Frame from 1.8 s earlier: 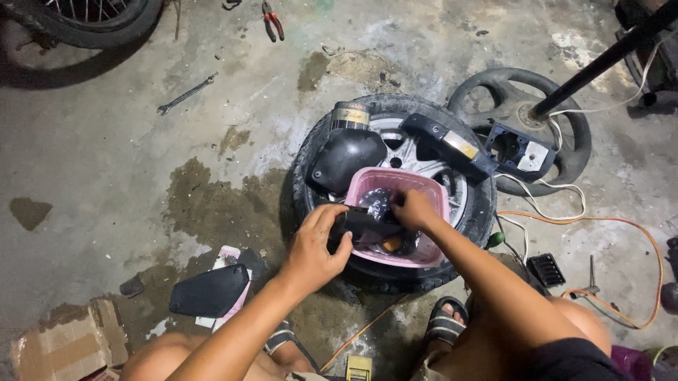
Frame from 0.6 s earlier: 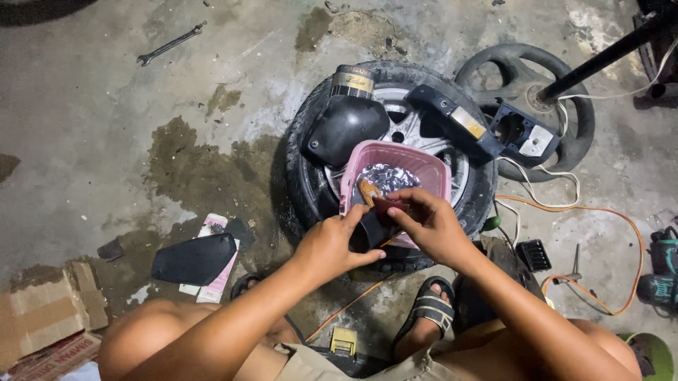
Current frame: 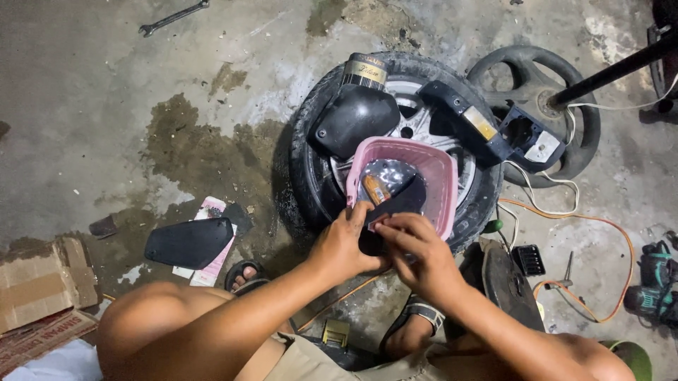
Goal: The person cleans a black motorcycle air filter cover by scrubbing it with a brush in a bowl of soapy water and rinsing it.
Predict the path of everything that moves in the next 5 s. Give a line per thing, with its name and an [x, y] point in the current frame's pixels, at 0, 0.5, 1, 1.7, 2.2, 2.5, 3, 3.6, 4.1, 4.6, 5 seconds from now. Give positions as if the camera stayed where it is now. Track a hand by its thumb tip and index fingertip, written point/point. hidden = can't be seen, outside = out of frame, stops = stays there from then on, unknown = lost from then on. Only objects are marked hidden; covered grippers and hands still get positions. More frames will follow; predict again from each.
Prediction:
right hand: [388, 243]/[376, 228] [399, 241]/[384, 220] [396, 239]/[385, 212] [393, 242]/[380, 219] [392, 246]/[389, 231] [399, 237]/[385, 216] [394, 244]/[384, 218] [405, 243]/[391, 210] [388, 240]/[394, 238] [396, 255]/[383, 229] [395, 250]/[386, 225]

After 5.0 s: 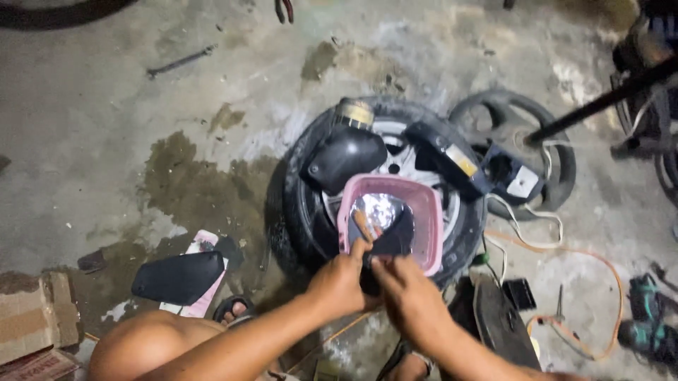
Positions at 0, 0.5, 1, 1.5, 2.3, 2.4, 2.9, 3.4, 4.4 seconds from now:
long black plastic cover: [386, 243] [387, 244] [385, 255] [392, 270] [381, 244] stops
small reddish sandpaper piece: hidden hidden [398, 241] [415, 249] [369, 251] [367, 252] hidden hidden hidden
left hand: [384, 298]/[370, 250] [383, 297]/[372, 248] [383, 292]/[373, 246] [368, 309]/[368, 257] [368, 286]/[367, 241] [371, 287]/[366, 244] [368, 290]/[361, 246] [363, 290]/[359, 246] [371, 290]/[360, 249]
right hand: [383, 283]/[374, 258] [380, 286]/[369, 260] [403, 259]/[395, 241] [425, 274]/[419, 247] [379, 280]/[365, 258] [376, 277]/[362, 258] [376, 277]/[364, 265] [368, 272]/[357, 258] [370, 276]/[363, 248]

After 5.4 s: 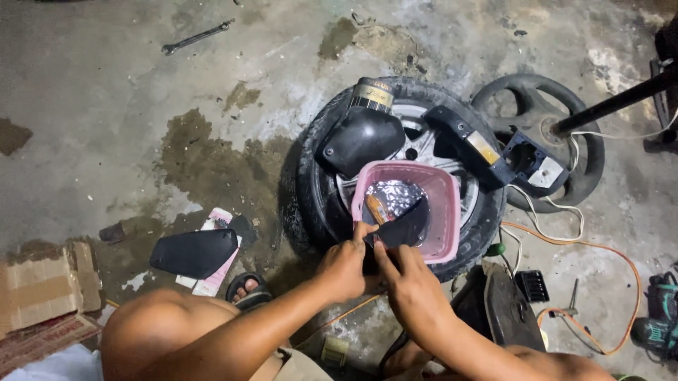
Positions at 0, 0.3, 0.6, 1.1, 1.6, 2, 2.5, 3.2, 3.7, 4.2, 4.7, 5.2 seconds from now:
long black plastic cover: [394, 231] [393, 232] [397, 229] [399, 228] [393, 232] [392, 231] [392, 232] [394, 238] [388, 229] [377, 222] [378, 227] [382, 236]
small reddish sandpaper piece: [376, 241] hidden hidden hidden hidden hidden hidden [441, 199] [477, 189] [462, 205] [422, 221] hidden
left hand: [384, 276]/[373, 232] [386, 275]/[372, 233] [387, 280]/[375, 230] [386, 274]/[372, 234] [386, 273]/[375, 232] [384, 272]/[373, 231] [385, 279]/[373, 236] [365, 267]/[362, 217] [337, 266]/[339, 217] [346, 258]/[353, 213] [357, 259]/[360, 217] [380, 261]/[375, 218]
right hand: [396, 279]/[378, 241] [403, 266]/[384, 230] [391, 272]/[379, 237] [392, 261]/[380, 230] [401, 258]/[389, 227] [395, 263]/[385, 226] [395, 267]/[384, 230] [451, 211]/[447, 196] [492, 195]/[483, 180] [455, 209]/[454, 205] [417, 235]/[415, 232] [394, 245]/[384, 228]

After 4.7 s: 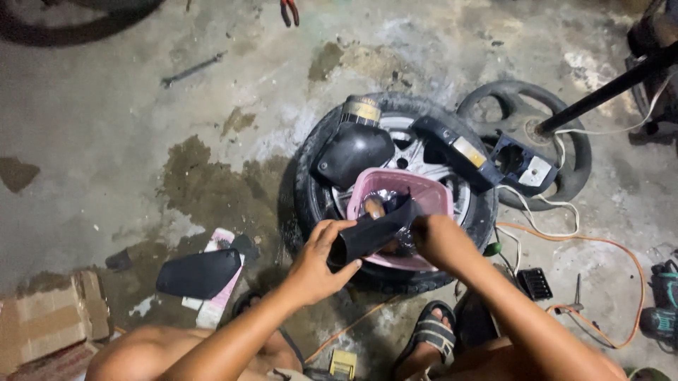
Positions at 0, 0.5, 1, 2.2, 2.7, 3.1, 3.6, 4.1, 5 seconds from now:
left hand: [355, 265]/[355, 224] [377, 265]/[370, 224] [381, 268]/[373, 228] [376, 264]/[368, 225] [376, 268]/[368, 229] [379, 268]/[373, 229] stops
right hand: [412, 238]/[411, 235] [391, 249]/[379, 234] [395, 253]/[385, 232] [396, 248]/[383, 228] [391, 252]/[381, 234] [395, 248]/[385, 233] [395, 253]/[382, 235] [396, 254]/[386, 231] [389, 256]/[383, 237]

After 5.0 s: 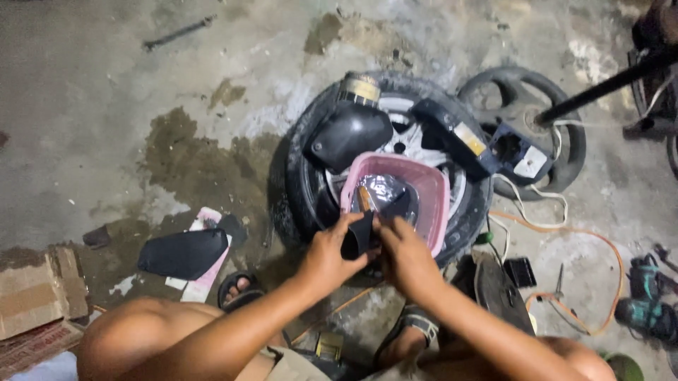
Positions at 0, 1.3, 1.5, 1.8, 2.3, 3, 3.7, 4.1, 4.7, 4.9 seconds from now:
long black plastic cover: [368, 226] [367, 230] [376, 229] [379, 228] [374, 239] [349, 226] [350, 231] [351, 244] [357, 221] [362, 226]
small reddish sandpaper piece: hidden hidden [390, 216] [431, 201] [450, 188] [411, 206] [412, 209] [403, 207] [386, 215] [407, 205]
left hand: [367, 258]/[364, 215] [367, 261]/[362, 219] [374, 261]/[369, 217] [370, 264]/[368, 220] [331, 274]/[331, 228] [317, 259]/[321, 226] [321, 258]/[314, 226] [322, 289]/[319, 241] [361, 267]/[327, 223] [356, 258]/[336, 222]
right hand: [381, 247]/[375, 227] [380, 251]/[372, 229] [396, 234]/[384, 218] [435, 208]/[427, 195] [463, 191]/[453, 176] [407, 222]/[408, 219] [409, 221]/[406, 212] [397, 214]/[394, 202] [384, 222]/[385, 208] [401, 210]/[400, 197]

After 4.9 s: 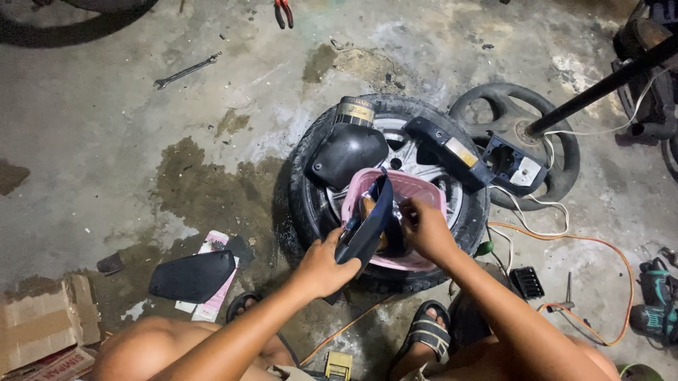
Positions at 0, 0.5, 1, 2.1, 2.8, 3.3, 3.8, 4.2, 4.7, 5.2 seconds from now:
long black plastic cover: [363, 235] [354, 239] [347, 229] [354, 235] [357, 231] [352, 235] stops
small reddish sandpaper piece: [407, 214] [403, 220] [354, 211] hidden [410, 203] [408, 206] [413, 190] hidden hidden hidden
left hand: [359, 265]/[340, 232] [348, 269]/[336, 230] [355, 263]/[334, 214] [361, 273]/[340, 225] [369, 258]/[344, 223] [364, 248]/[341, 213] [367, 249]/[340, 213] [367, 251]/[345, 214] [365, 253]/[339, 208] [364, 258]/[339, 208]
right hand: [401, 219]/[400, 207] [401, 233]/[395, 222] [372, 238]/[353, 218] [380, 232]/[367, 204] [418, 196]/[409, 186] [400, 213]/[403, 202] [411, 196]/[407, 186] [368, 235]/[354, 208] [377, 230]/[361, 203] [372, 241]/[351, 214]

